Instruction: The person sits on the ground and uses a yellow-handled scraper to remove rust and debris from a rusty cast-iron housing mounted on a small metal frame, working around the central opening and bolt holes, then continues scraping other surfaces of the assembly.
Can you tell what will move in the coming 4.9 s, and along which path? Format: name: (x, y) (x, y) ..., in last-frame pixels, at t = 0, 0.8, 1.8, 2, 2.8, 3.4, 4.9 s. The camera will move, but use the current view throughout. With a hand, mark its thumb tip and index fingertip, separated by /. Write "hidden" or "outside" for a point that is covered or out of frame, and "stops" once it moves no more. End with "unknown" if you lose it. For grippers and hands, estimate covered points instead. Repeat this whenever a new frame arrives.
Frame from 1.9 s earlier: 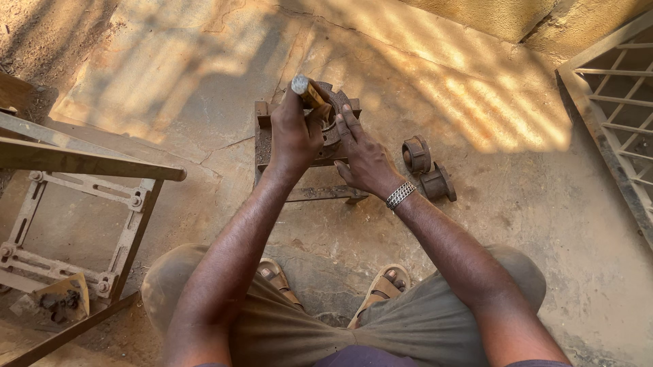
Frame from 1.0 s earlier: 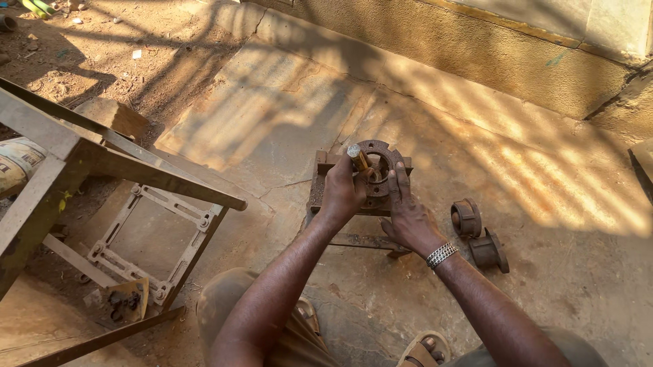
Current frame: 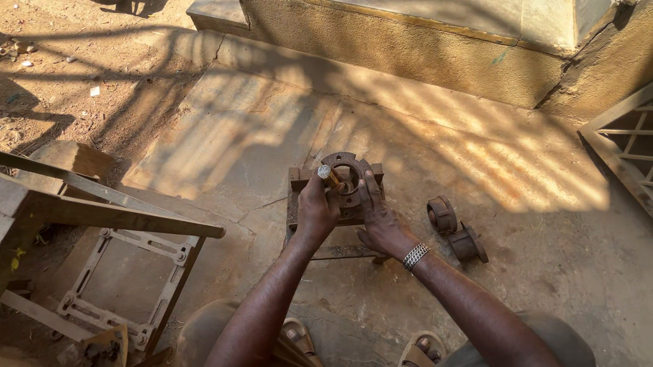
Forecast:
yellow-handled scraper: (333, 180) (348, 173) (317, 168) (325, 169) (340, 174) (337, 171) (319, 173)
left hand: (338, 185)/(334, 176) (349, 177)/(348, 163) (330, 170)/(321, 160) (336, 173)/(329, 163) (351, 176)/(345, 167) (351, 171)/(340, 167) (330, 172)/(320, 158)

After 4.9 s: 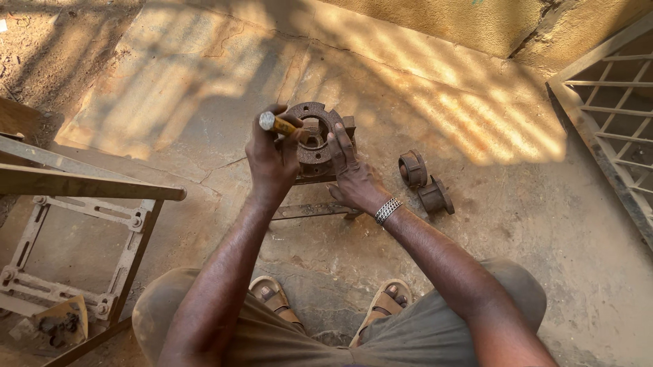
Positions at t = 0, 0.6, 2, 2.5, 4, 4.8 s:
yellow-handled scraper: (286, 127) (303, 117) (296, 117) (289, 115) (305, 117) (295, 109)
left hand: (298, 126)/(286, 111) (311, 127)/(305, 94) (306, 127)/(299, 116) (303, 128)/(294, 117) (308, 129)/(304, 114) (305, 124)/(297, 111)
right hand: (332, 189)/(333, 132) (334, 186)/(334, 131) (333, 189)/(331, 136) (340, 188)/(334, 135) (346, 186)/(337, 134) (350, 182)/(336, 134)

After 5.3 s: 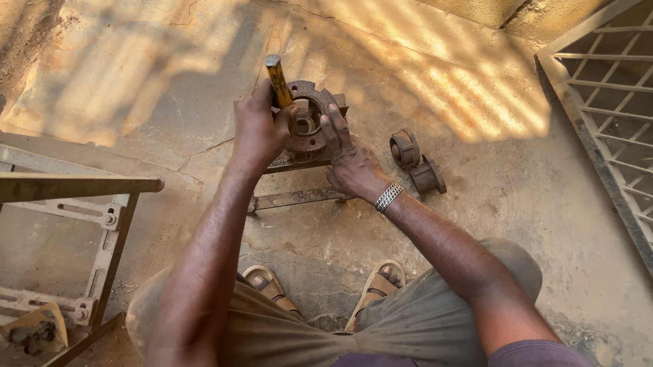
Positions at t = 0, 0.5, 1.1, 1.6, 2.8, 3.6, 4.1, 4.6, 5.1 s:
yellow-handled scraper: (281, 87) (281, 97) (277, 79) (275, 86) (277, 94) (280, 87) (271, 81) (273, 72) (288, 82)
left hand: (293, 105)/(285, 92) (288, 107)/(281, 90) (289, 104)/(283, 91) (284, 106)/(280, 91) (287, 105)/(282, 93) (287, 95)/(285, 86) (281, 93)/(278, 81) (283, 85)/(281, 78) (292, 94)/(288, 83)

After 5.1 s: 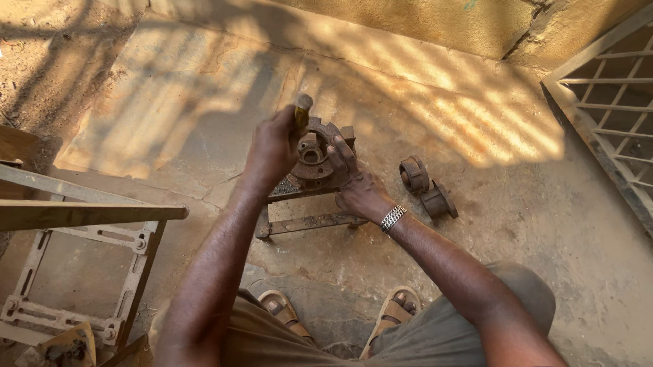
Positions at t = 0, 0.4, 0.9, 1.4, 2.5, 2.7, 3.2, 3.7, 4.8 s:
yellow-handled scraper: (301, 117) (287, 119) (304, 128) (318, 150) (336, 103) (330, 108) (330, 107) (335, 112) (329, 116)
left hand: (304, 128)/(301, 118) (295, 136)/(297, 123) (303, 141)/(304, 126) (314, 173)/(317, 159) (356, 163)/(294, 122) (354, 166)/(293, 127) (352, 167)/(292, 127) (349, 167)/(291, 127) (346, 167)/(288, 128)
right hand: (347, 189)/(331, 145) (343, 191)/(327, 147) (349, 189)/(326, 144) (318, 170)/(308, 142) (319, 105)/(327, 99) (318, 110)/(326, 103) (316, 110)/(323, 103) (320, 115)/(326, 110) (317, 118)/(321, 111)

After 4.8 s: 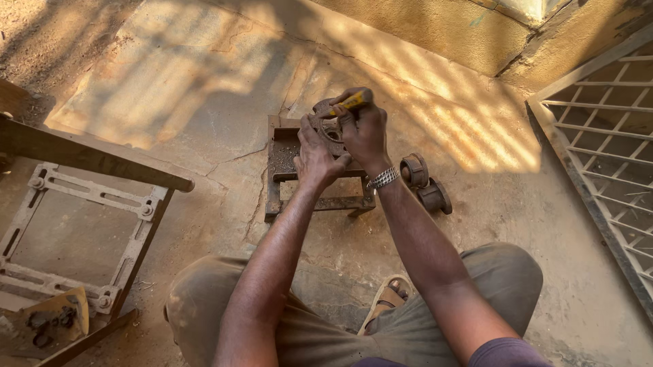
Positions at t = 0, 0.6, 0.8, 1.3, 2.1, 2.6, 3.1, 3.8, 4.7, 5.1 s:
yellow-handled scraper: (347, 104) (344, 99) (334, 102) (331, 99) (334, 95) (343, 90) (348, 87) (382, 78) (390, 88) (386, 99)
right hand: (336, 104)/(340, 98) (334, 100)/(341, 96) (332, 98)/(337, 95) (325, 98)/(332, 94) (324, 95)/(332, 93) (335, 88)/(340, 89) (343, 81)/(350, 79) (360, 72)/(372, 76) (369, 87)/(379, 91) (376, 95)/(383, 98)

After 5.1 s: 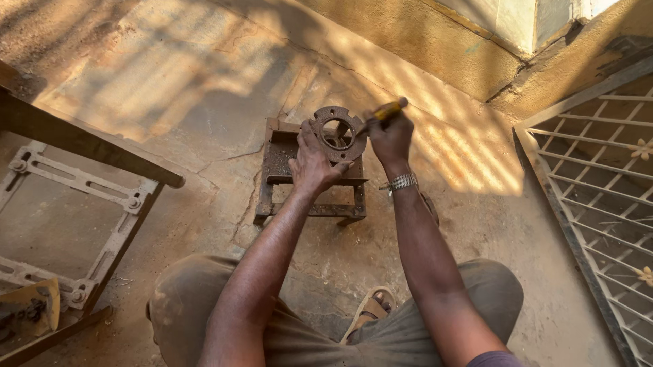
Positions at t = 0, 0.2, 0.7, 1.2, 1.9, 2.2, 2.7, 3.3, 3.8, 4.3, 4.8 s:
yellow-handled scraper: (384, 113) (397, 117) (387, 117) (387, 123) (389, 123) (393, 119) (389, 115) (380, 181) (381, 184) (368, 201) (365, 207)
left hand: (350, 166)/(299, 119) (354, 162)/(301, 117) (355, 164)/(301, 117) (357, 164)/(304, 119) (354, 164)/(303, 118) (354, 165)/(302, 119) (351, 165)/(298, 119) (344, 195)/(321, 153) (332, 206)/(337, 157) (312, 187)/(293, 182) (329, 216)/(324, 159)
right hand: (375, 108)/(381, 112) (376, 113)/(383, 112) (363, 118)/(370, 112) (364, 120)/(373, 117) (367, 122)/(372, 117) (375, 118)/(378, 110) (364, 118)/(368, 108) (379, 197)/(388, 187) (382, 200)/(390, 189) (375, 217)/(379, 207) (372, 222)/(377, 212)

